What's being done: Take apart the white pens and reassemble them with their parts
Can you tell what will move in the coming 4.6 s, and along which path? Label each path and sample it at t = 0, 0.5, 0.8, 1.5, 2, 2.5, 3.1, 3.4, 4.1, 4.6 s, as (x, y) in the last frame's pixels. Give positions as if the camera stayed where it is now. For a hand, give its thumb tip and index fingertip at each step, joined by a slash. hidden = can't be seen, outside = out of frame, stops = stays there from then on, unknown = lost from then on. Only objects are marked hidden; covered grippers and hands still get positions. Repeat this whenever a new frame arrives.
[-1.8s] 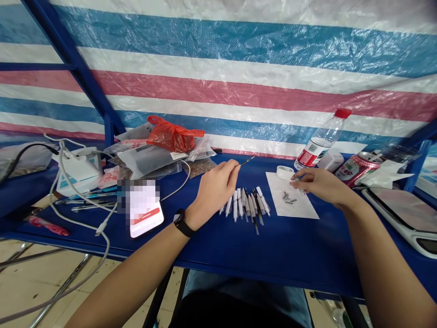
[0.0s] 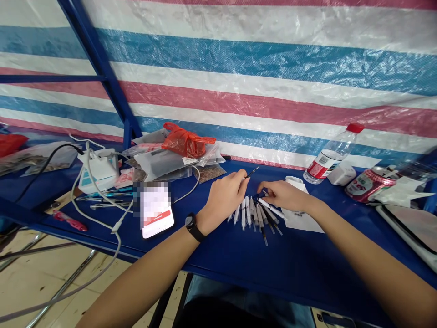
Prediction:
white pen: (244, 179) (245, 180) (244, 181) (245, 180) (242, 178) (244, 177) (243, 179) (236, 183) (235, 188) (239, 183)
left hand: (246, 179)/(243, 183) (246, 180)/(243, 184) (246, 181)/(243, 185) (246, 180)/(243, 183) (243, 178)/(241, 181) (244, 179)/(242, 183) (244, 181)/(241, 184) (236, 183)/(234, 187) (234, 189)/(232, 193) (239, 185)/(237, 189)
right hand: (263, 198)/(257, 196) (270, 208)/(267, 206) (271, 212)/(266, 208) (268, 191)/(266, 191) (258, 176)/(260, 175) (294, 195)/(301, 201) (300, 188)/(310, 195) (271, 204)/(279, 209) (268, 229)/(266, 214) (267, 207)/(268, 205)

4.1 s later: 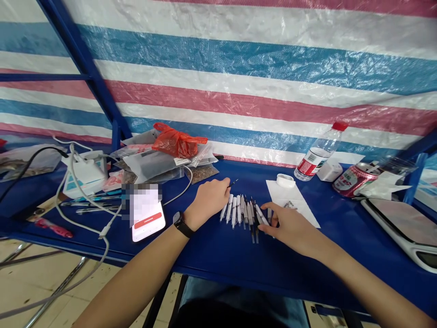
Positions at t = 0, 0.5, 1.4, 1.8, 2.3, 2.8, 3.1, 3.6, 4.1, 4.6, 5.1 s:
white pen: (227, 187) (231, 182) (245, 186) hidden hidden hidden hidden hidden hidden hidden hidden
thin black ink refill: hidden (261, 208) (303, 174) (291, 202) (275, 218) (275, 218) (275, 218) (275, 218) (275, 218) (275, 218) (278, 221)
left hand: (226, 188)/(225, 192) (231, 184)/(229, 188) (257, 184)/(253, 191) (275, 189)/(269, 193) (259, 187)/(256, 192) (234, 177)/(232, 184) (257, 226)/(259, 189) (269, 245)/(277, 221) (226, 181)/(217, 188) (224, 193)/(217, 199) (229, 189)/(219, 197)
right hand: (259, 226)/(258, 211) (258, 204)/(260, 203) (305, 162)/(308, 166) (283, 189)/(280, 182) (268, 199)/(266, 193) (268, 198)/(267, 192) (274, 197)/(273, 196) (272, 212)/(279, 220) (272, 193)/(277, 201) (268, 199)/(273, 205) (263, 201)/(269, 208)

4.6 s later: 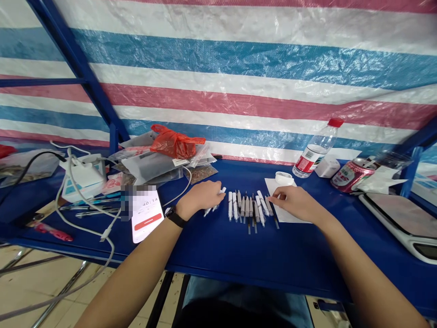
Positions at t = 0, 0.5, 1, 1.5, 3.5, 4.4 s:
thin black ink refill: (274, 215) (277, 218) (280, 221) (282, 225) hidden hidden
left hand: (223, 193)/(217, 198) (228, 188)/(219, 197) (230, 187)/(221, 194) (235, 175)/(227, 185) (256, 188)/(253, 201) (260, 194)/(255, 205)
right hand: (267, 197)/(272, 203) (262, 200)/(269, 206) (264, 204)/(269, 210) (265, 208)/(275, 211) unknown

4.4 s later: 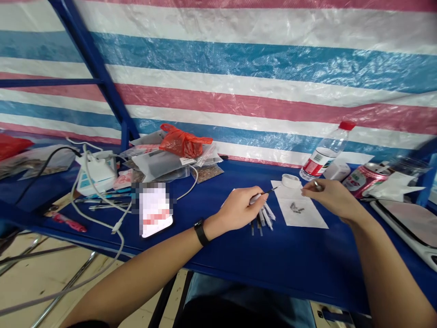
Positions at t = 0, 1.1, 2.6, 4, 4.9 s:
white pen: (255, 198) (258, 196) (260, 198) (263, 196) (268, 199)
translucent grey pen tube: (317, 186) (291, 187) (292, 182) (270, 193) (272, 198)
left hand: (266, 195)/(261, 206) (267, 197)/(264, 203) (267, 199)/(260, 204) (267, 201)/(260, 199) (268, 204)/(260, 200)
right hand: (298, 191)/(301, 194) (271, 188)/(273, 189) (291, 176)/(288, 173) (269, 186)/(272, 199) (266, 188)/(281, 208)

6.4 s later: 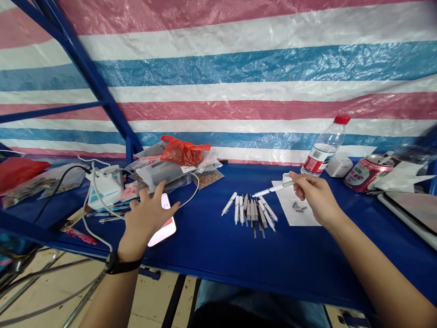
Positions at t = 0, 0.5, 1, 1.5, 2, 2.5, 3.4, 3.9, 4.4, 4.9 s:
smartphone with lit screen: (163, 223) (181, 212) (190, 208) stops
white pen: (273, 189) (276, 187) (261, 194) (252, 184) (237, 187) (227, 189) stops
white pen barrel: (268, 210) (268, 210) (268, 210) (268, 210) (268, 210) (266, 197) (258, 191) (265, 196) (231, 180) (238, 183)
left hand: (176, 200)/(161, 183) (190, 200)/(184, 176) (234, 193)/(228, 173) (252, 190)/(249, 189) (234, 184)/(235, 183) (260, 187)/(255, 201) (260, 183)/(266, 185) (271, 192)/(274, 193) (232, 182)/(230, 185) (238, 184)/(236, 188)
right hand: (287, 172)/(297, 191) (290, 170)/(298, 189) (279, 177)/(287, 196) (270, 182)/(275, 198) (264, 205)/(272, 209) (264, 200)/(268, 204) (289, 202)/(294, 209) (282, 182)/(284, 184) (262, 220)/(260, 221) (272, 229)/(270, 231)

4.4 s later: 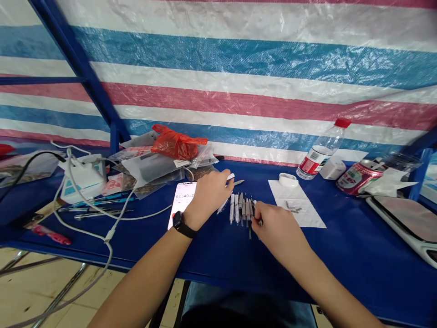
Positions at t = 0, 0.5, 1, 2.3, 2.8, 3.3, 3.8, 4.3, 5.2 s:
white pen barrel: (229, 178) (236, 181) (251, 185) (255, 189) (262, 193) (261, 194) (261, 192) (261, 193) (257, 186)
thin black ink refill: (259, 222) (260, 218) (267, 211) (269, 173) (278, 180) (276, 181) (275, 180) (274, 183) (268, 175)
left hand: (229, 180)/(227, 183) (236, 182)/(232, 185) (267, 184)/(252, 199) (267, 183)/(266, 198) (269, 186)/(266, 206) (270, 185)/(265, 207) (269, 186)/(265, 207) (269, 186)/(266, 208) (264, 179)/(261, 201)
right hand: (258, 220)/(256, 221) (268, 230)/(267, 232) (269, 223)/(279, 233) (277, 170)/(281, 173) (287, 167)/(286, 171) (285, 167)/(286, 173) (284, 166)/(284, 172) (280, 168)/(283, 173) (276, 171)/(273, 175)

